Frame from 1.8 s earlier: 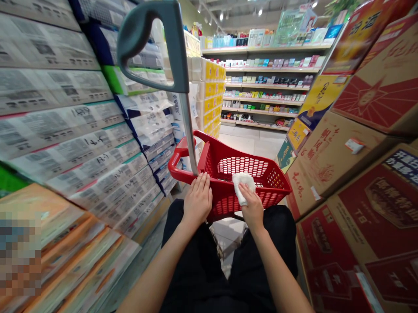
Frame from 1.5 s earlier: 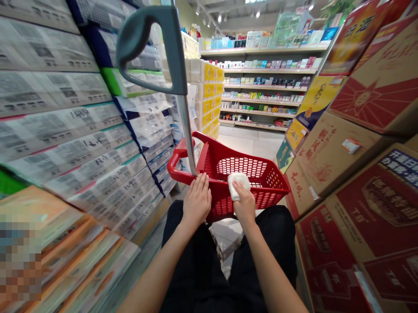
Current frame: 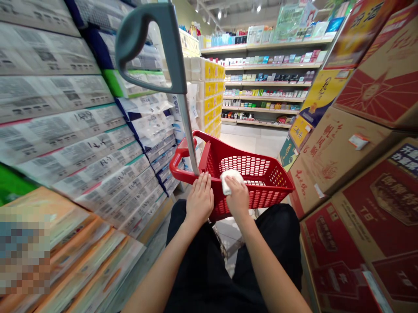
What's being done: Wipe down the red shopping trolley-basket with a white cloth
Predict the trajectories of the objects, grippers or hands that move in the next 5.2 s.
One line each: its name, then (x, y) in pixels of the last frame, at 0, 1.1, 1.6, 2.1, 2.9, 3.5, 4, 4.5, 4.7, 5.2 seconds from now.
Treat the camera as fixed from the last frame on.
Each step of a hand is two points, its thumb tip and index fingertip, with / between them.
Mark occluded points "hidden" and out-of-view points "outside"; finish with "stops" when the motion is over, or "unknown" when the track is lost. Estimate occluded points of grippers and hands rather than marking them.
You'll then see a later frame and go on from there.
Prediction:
white cloth: (231, 180) (245, 183) (220, 178) (254, 184) (250, 183) (255, 185) (222, 179) (232, 179) (219, 178) (246, 182)
right hand: (234, 194)/(225, 178) (248, 200)/(238, 183) (221, 195)/(212, 178) (251, 199)/(243, 183) (248, 198)/(240, 182) (257, 202)/(248, 185) (227, 194)/(217, 179) (234, 195)/(225, 180) (223, 194)/(213, 178) (246, 196)/(238, 181)

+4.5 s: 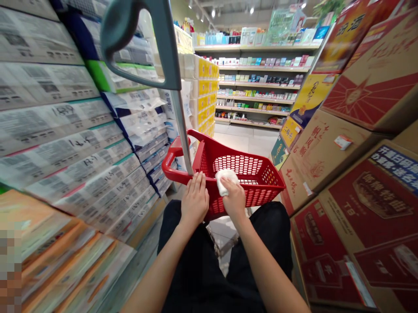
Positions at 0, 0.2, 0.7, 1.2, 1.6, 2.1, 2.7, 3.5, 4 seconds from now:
white cloth: (226, 179) (213, 177) (240, 182) (245, 184) (214, 177) (252, 184) (246, 183) (253, 184) (218, 179)
right hand: (228, 195)/(220, 179) (218, 194)/(207, 178) (240, 195)/(233, 181) (248, 200)/(239, 183) (218, 195)/(208, 178) (250, 198)/(243, 182) (248, 198)/(240, 182) (252, 199)/(245, 183) (222, 196)/(212, 179)

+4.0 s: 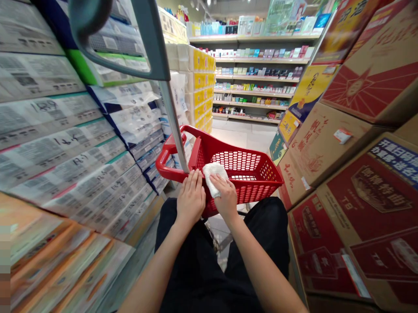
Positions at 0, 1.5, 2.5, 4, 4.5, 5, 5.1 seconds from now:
white cloth: (214, 176) (211, 176) (244, 181) (247, 180) (210, 175) (231, 179) (213, 176)
right hand: (219, 193)/(208, 176) (214, 193)/(204, 176) (245, 196)/(238, 180) (247, 196)/(239, 180) (215, 192)/(204, 176) (232, 193)/(225, 178) (217, 193)/(208, 177)

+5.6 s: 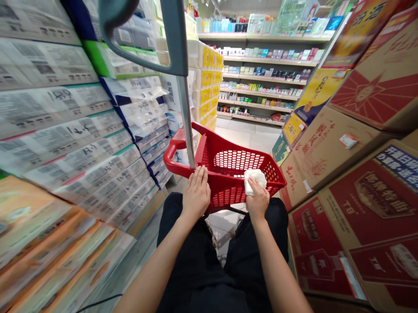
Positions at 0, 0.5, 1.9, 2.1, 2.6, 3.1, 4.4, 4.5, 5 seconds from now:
white cloth: (254, 180) (231, 176) (222, 174) (249, 179) (216, 173) (242, 177) (254, 180) (262, 181) (219, 174)
right hand: (250, 193)/(245, 178) (235, 192)/(226, 176) (227, 189)/(217, 173) (249, 193)/(242, 178) (219, 187)/(209, 172) (239, 190)/(233, 175) (254, 195)/(248, 179) (259, 195)/(254, 179) (222, 190)/(213, 174)

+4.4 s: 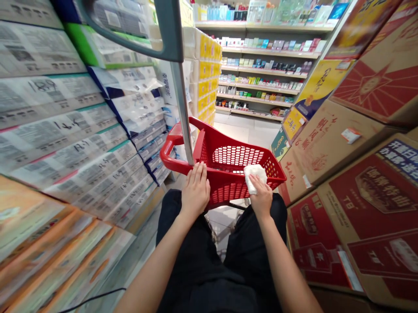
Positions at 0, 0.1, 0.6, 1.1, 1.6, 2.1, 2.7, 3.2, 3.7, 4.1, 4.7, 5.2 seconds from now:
white cloth: (254, 177) (262, 177) (219, 170) (252, 176) (239, 174) (220, 170) (258, 176) (236, 174) (217, 169) (248, 175) (219, 170) (246, 175)
right hand: (254, 191)/(248, 175) (259, 191)/(254, 175) (222, 186)/(213, 170) (247, 190)/(242, 173) (242, 190)/(234, 174) (221, 185)/(214, 168) (251, 190)/(247, 174) (238, 191)/(229, 175) (219, 183)/(212, 168) (249, 190)/(242, 175) (222, 187)/(212, 170) (241, 189)/(237, 172)

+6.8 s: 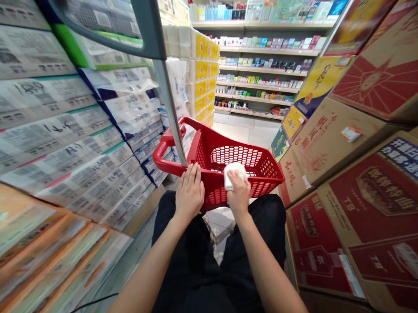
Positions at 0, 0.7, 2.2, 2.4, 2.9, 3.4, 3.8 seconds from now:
white cloth: (234, 175) (248, 176) (250, 176) (211, 170) (246, 178) (228, 182) (219, 187)
red shopping trolley-basket: (226, 166) (226, 166) (226, 166) (226, 165) (227, 167) (212, 171) (202, 172)
left hand: (202, 183)/(201, 165) (202, 183)/(201, 166) (202, 183)/(202, 165) (202, 184)/(202, 166) (202, 184)/(202, 166) (178, 190)/(177, 171) (191, 201)/(193, 180)
right hand: (232, 189)/(226, 172) (243, 190)/(238, 173) (243, 191)/(238, 174) (213, 187)/(205, 170) (247, 193)/(239, 176) (228, 199)/(219, 182) (219, 205)/(208, 187)

